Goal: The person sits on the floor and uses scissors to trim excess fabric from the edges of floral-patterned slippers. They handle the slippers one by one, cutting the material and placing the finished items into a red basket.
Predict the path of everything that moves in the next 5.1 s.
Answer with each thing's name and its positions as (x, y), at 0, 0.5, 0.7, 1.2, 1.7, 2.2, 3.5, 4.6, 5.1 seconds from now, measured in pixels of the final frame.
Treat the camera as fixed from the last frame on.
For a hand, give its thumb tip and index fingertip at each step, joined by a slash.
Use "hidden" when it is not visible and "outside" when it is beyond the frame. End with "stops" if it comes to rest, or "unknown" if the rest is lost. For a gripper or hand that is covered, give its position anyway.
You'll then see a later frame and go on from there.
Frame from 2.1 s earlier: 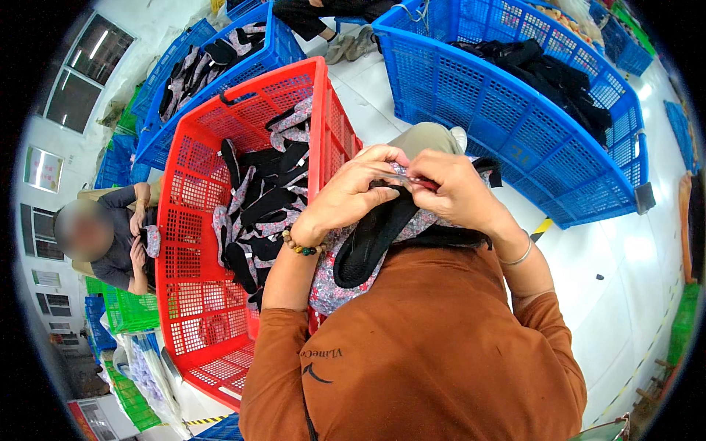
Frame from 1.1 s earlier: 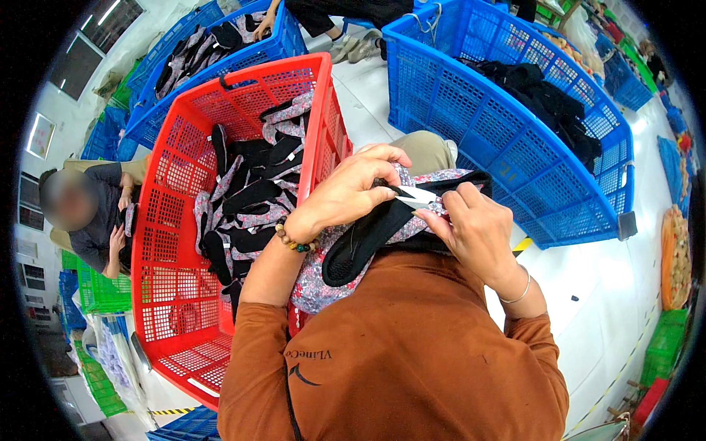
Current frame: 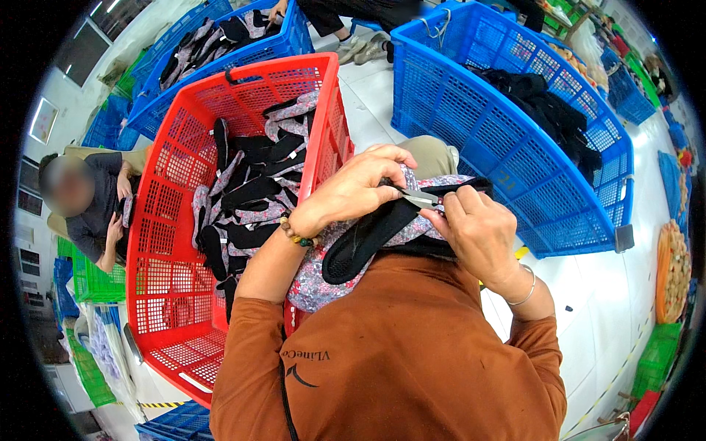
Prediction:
small metal thread snips: (431, 202) (434, 197) (462, 173) (367, 228) (417, 154) (390, 170) (427, 156) (406, 189) (410, 172)
floral slipper with black sole: (353, 240) (353, 241) (351, 240) (332, 238) (325, 240) (318, 242) (354, 190) (327, 186) (333, 184)
left hand: (393, 196)/(399, 189) (396, 198)/(397, 189) (395, 196)/(391, 187) (381, 179)/(371, 170) (367, 177)/(355, 169) (353, 174)/(341, 169) (327, 207)/(344, 175) (309, 212)/(326, 167) (329, 211)/(335, 171)
right hand: (430, 214)/(453, 211) (436, 204)/(460, 205) (453, 182)/(476, 188) (359, 244)/(371, 219) (392, 170)/(394, 171) (380, 173)/(384, 175) (408, 176)/(399, 170) (399, 206)/(420, 189) (401, 181)/(419, 180)

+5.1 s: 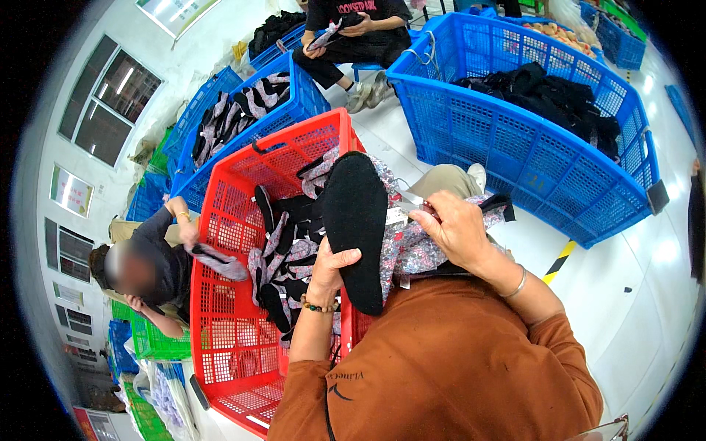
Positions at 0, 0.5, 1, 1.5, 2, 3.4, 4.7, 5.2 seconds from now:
small metal thread snips: (420, 205) (423, 201) (425, 207) (440, 182) (449, 177) (513, 193) (463, 226) (461, 251)
floral slipper with black sole: (360, 229) (362, 231) (367, 234) (375, 243) (367, 249) hidden hidden hidden
floral slipper with black sole: (438, 230) (438, 230) (438, 230) (438, 230) (438, 230) (445, 230) (425, 248) (416, 256)
left hand: (360, 253)/(361, 218) (361, 255)/(363, 220) (364, 259)/(368, 225) (369, 276)/(368, 243) (362, 279)/(363, 251) (460, 250)/(466, 228) (426, 244)/(434, 236) (416, 254)/(423, 252)
right hand: (413, 215)/(431, 210) (414, 208)/(431, 207) (417, 212)/(437, 207) (433, 194)/(445, 198) (451, 180)/(457, 194) (508, 198)/(509, 204) (460, 249)/(466, 225) (464, 265)/(476, 242)

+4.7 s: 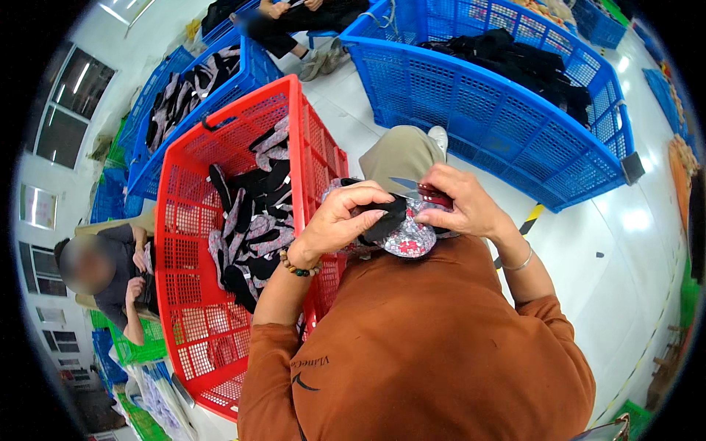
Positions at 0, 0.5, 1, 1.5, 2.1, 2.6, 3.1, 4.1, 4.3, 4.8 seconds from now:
small metal thread snips: (422, 193) (422, 220) (410, 220) (411, 226) (415, 229) (419, 226) (414, 227) (438, 199) (397, 218) (397, 229)
floral slipper with black sole: (383, 217) (371, 228) (370, 231) (370, 231) (372, 232) (373, 231) (373, 230) (375, 227) (373, 228) (362, 234)
left hand: (381, 215)/(390, 206) (372, 227)/(379, 224) (373, 228)/(382, 227) (379, 234)/(387, 232) (385, 237)/(393, 235) (387, 239)/(392, 232) (395, 257)/(387, 239) (389, 255)/(392, 231) (389, 254)/(389, 231) (366, 255)/(369, 239)
right hand: (420, 218)/(426, 192) (426, 235)/(438, 210) (412, 241)/(434, 217) (415, 242)/(439, 218) (417, 247)/(441, 224) (421, 243)/(447, 219) (417, 239)/(441, 218) (428, 223)/(436, 209) (398, 235)/(409, 218) (399, 247)/(416, 218)

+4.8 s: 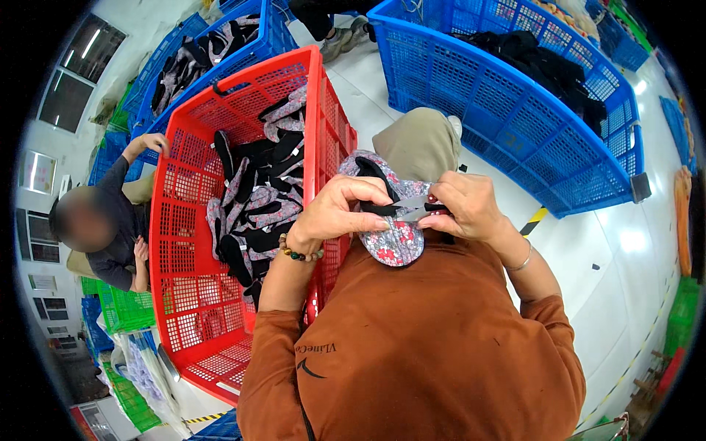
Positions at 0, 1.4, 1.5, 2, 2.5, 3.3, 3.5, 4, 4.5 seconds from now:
small metal thread snips: (419, 208) (444, 211) (442, 208) (456, 205) (456, 218) (462, 207) (503, 194) (461, 154) (434, 128)
floral slipper with black sole: (382, 209) (390, 202) (390, 203) (389, 202) (388, 210) (400, 203) (401, 205) (407, 182) (383, 193)
left hand: (385, 231)/(390, 214) (388, 206)/(397, 186) (397, 202)/(410, 185) (389, 224)/(393, 213) (406, 219)/(406, 211) (431, 211)/(432, 200) (429, 210)/(429, 198) (419, 202)/(422, 190) (374, 160)/(385, 137)
right hand: (419, 227)/(440, 199) (429, 229)/(438, 206) (428, 229)/(438, 206) (442, 228)/(456, 205) (450, 235)/(474, 218) (467, 223)/(491, 218) (487, 206)/(510, 206) (438, 166)/(442, 126) (420, 144)/(436, 112)

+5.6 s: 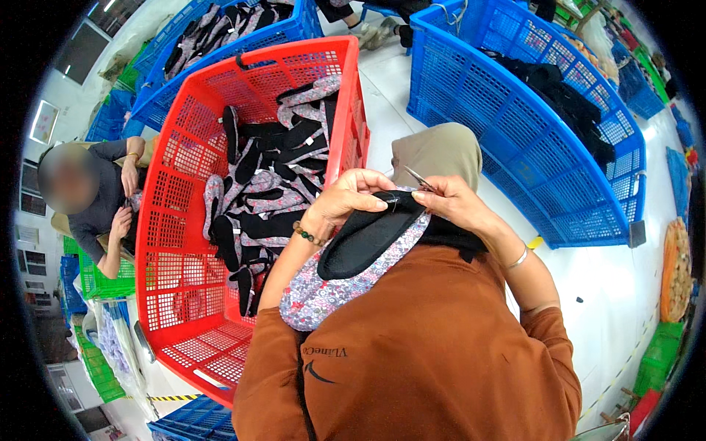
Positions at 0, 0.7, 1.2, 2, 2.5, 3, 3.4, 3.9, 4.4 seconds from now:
small metal thread snips: (425, 183) (431, 200) (470, 200) (456, 224) (451, 216) (449, 215) (446, 213) (450, 221) (452, 236)
floral slipper with black sole: (355, 256) (363, 268) (367, 266) (364, 268) (363, 268) (360, 268) (372, 272) (382, 268) (362, 276)
left hand: (383, 208)/(393, 195) (403, 220)/(413, 198) (411, 219)/(422, 205) (414, 216)/(420, 217) (413, 215)/(417, 218) (408, 213)/(415, 214) (416, 217)/(422, 204) (426, 219)/(434, 217) (406, 221)/(412, 217)
right hand: (414, 195)/(419, 207) (422, 205)/(430, 203) (458, 206)/(463, 191) (453, 237)/(478, 228) (446, 227)/(468, 222) (445, 226)/(467, 223) (447, 224)/(471, 225) (458, 224)/(481, 226) (447, 248)/(473, 243)

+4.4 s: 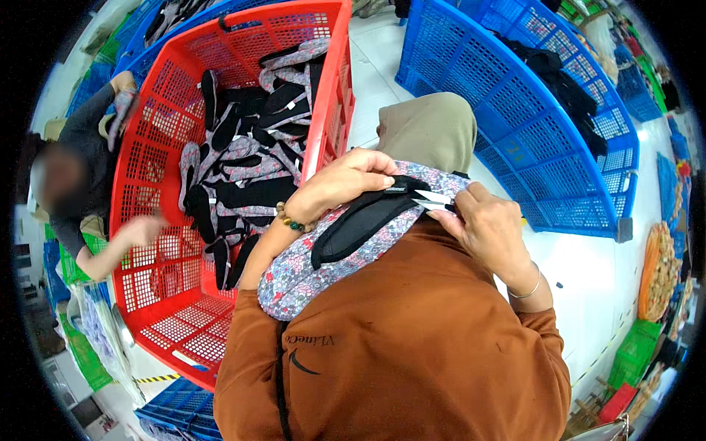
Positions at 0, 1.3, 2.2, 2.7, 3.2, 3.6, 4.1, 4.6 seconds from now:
small metal thread snips: (443, 203) (438, 194) (443, 193) (441, 186) (433, 187) (449, 161) (416, 181) (419, 172)
floral slipper with black sole: (342, 245) (342, 245) (341, 244) (343, 240) (343, 240) (342, 236) (351, 245) (358, 243)
right hand: (437, 216)/(466, 212) (433, 205)/(459, 205) (436, 203)/(462, 203) (437, 199)/(460, 189) (429, 200)/(457, 192) (436, 176)/(464, 177) (412, 193)/(426, 180) (404, 180)/(415, 166)

